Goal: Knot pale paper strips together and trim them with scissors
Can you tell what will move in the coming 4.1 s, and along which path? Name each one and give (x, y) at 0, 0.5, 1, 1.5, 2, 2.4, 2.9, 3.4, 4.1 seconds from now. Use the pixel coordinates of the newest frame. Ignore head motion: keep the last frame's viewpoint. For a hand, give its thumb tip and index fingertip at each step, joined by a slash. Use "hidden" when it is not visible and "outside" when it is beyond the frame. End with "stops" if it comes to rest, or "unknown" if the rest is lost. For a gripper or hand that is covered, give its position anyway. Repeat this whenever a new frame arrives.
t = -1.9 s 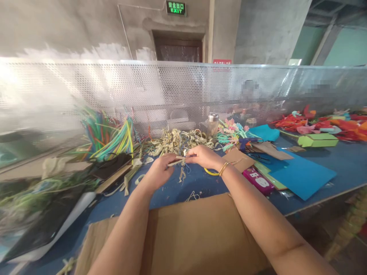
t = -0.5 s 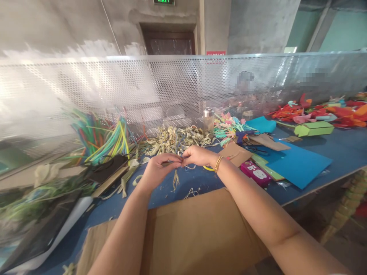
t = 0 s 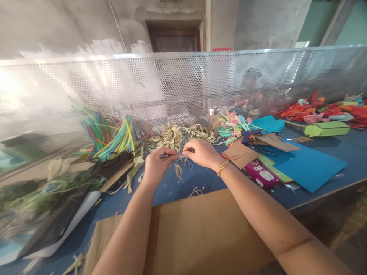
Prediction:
knotted pale paper strips: (179, 159) (176, 157) (177, 158) (176, 159) (175, 157) (173, 156) (173, 154) stops
left hand: (178, 156)/(176, 156) (176, 155)/(175, 156) (177, 155)/(174, 155) (178, 156)/(174, 155) (177, 155)/(174, 152) (172, 152)/(172, 149) (172, 152)/(172, 151) (172, 151)/(172, 150) (168, 150)/(166, 150)
right hand: (183, 154)/(185, 156) (180, 152)/(179, 154) (181, 153)/(181, 155) (181, 152)/(179, 152) (180, 153)/(181, 155) (175, 153)/(177, 154) (177, 151)/(175, 147) (182, 148)/(181, 150) (188, 148)/(190, 149)

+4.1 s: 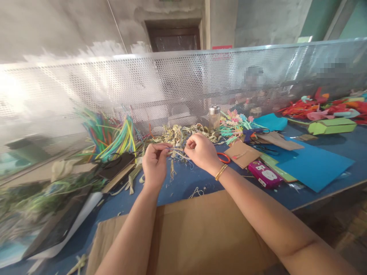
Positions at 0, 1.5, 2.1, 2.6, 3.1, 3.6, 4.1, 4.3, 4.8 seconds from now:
knotted pale paper strips: (174, 153) (174, 155) (174, 155) (176, 156) (176, 155) (177, 156) stops
left hand: (168, 150)/(166, 150) (173, 152)/(172, 152) (172, 152)/(175, 154) (175, 151)/(177, 152) (172, 151)/(172, 151) (174, 152)/(173, 151) (177, 154)/(178, 154) (177, 153)/(179, 150) (176, 154)/(179, 157)
right hand: (189, 148)/(190, 149) (179, 151)/(181, 152) (181, 149)/(184, 155) (180, 150)/(182, 156) (179, 151)/(177, 146) (179, 151)/(179, 152) (180, 152)/(181, 152) (179, 151)/(180, 153) (181, 152)/(182, 154)

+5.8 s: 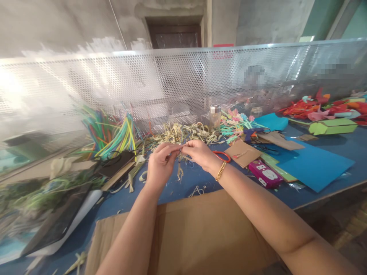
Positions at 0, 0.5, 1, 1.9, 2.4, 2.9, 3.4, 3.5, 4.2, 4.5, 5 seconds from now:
knotted pale paper strips: (180, 157) (178, 155) (177, 155) (178, 155) (178, 154) (179, 150) (180, 151) (179, 153) (171, 152) stops
red and yellow handled scissors: (220, 156) (220, 156) (220, 156) (220, 156) (220, 156) (220, 156) (220, 156) (220, 156) (212, 161) (217, 159) (209, 156)
left hand: (178, 152)/(183, 151) (177, 151)/(179, 151) (174, 149)/(176, 154) (180, 153)/(176, 149) (176, 150)/(177, 151) (172, 148)/(172, 150) (183, 152)/(173, 148) (183, 152)/(172, 146) (173, 151)/(168, 149) (171, 150)/(168, 150) (173, 151)/(171, 151)
right hand: (181, 151)/(185, 153) (180, 152)/(181, 153) (180, 150)/(179, 151) (182, 150)/(183, 154) (181, 147)/(183, 151) (190, 139)/(191, 142) (186, 139)/(187, 143) (184, 139)/(185, 144) (216, 163)/(214, 155) (222, 164)/(222, 160) (210, 163)/(206, 153)

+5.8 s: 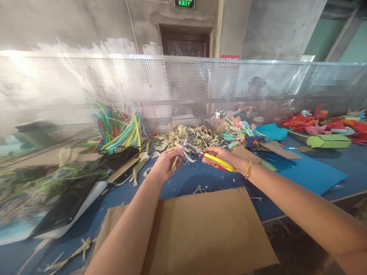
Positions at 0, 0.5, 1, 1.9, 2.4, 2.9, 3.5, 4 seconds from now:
knotted pale paper strips: (178, 153) (177, 150) (173, 147) (173, 147) (174, 148) (176, 149) stops
red and yellow handled scissors: (206, 156) (209, 150) (199, 164) (198, 164) (206, 166) (204, 165) (218, 150) (220, 156)
left hand: (183, 151)/(181, 151) (181, 149)/(178, 147) (179, 147)/(175, 144) (179, 147)/(175, 143) (179, 146)/(177, 146) (183, 148)/(180, 147) (180, 147)/(178, 146) (181, 148)/(177, 146)
right hand: (201, 161)/(199, 157) (204, 154)/(206, 156) (199, 159)/(194, 171) (197, 158)/(193, 169) (205, 163)/(199, 174) (203, 162)/(198, 174) (212, 154)/(212, 154) (217, 159)/(219, 154)

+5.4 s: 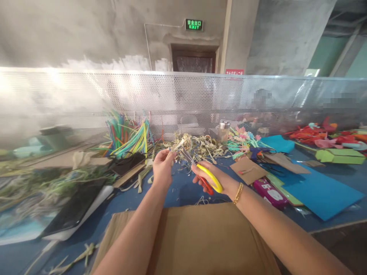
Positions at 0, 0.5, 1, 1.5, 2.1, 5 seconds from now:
knotted pale paper strips: (177, 147) (181, 152) (177, 151) (181, 161) (183, 163) hidden
red and yellow handled scissors: (197, 168) (198, 164) (202, 160) (213, 179) (210, 184) (241, 186)
left hand: (177, 153)/(170, 153) (182, 155)/(176, 155) (182, 154)/(175, 152) (183, 157)/(178, 160) (188, 160)/(180, 163) unknown
right hand: (192, 166)/(195, 173) (190, 161)/(195, 167) (195, 161)/(199, 166) (207, 185)/(209, 182) (207, 196)/(207, 185) (196, 270)/(203, 235)

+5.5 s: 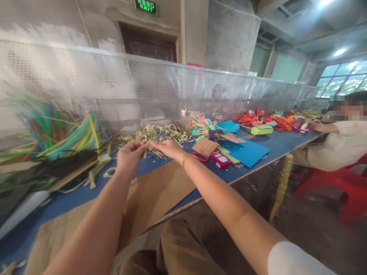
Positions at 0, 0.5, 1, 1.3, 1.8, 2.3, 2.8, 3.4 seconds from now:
knotted pale paper strips: (147, 145) (149, 149) (143, 153) (144, 149) (146, 148) (149, 147) (142, 148) (144, 150)
right hand: (152, 144)/(159, 154) (146, 151)/(150, 157) (144, 155)/(148, 160) (150, 150)/(150, 156) (152, 148)/(151, 154) (148, 150)/(148, 156) (146, 153)/(148, 156) (146, 153)/(147, 157)

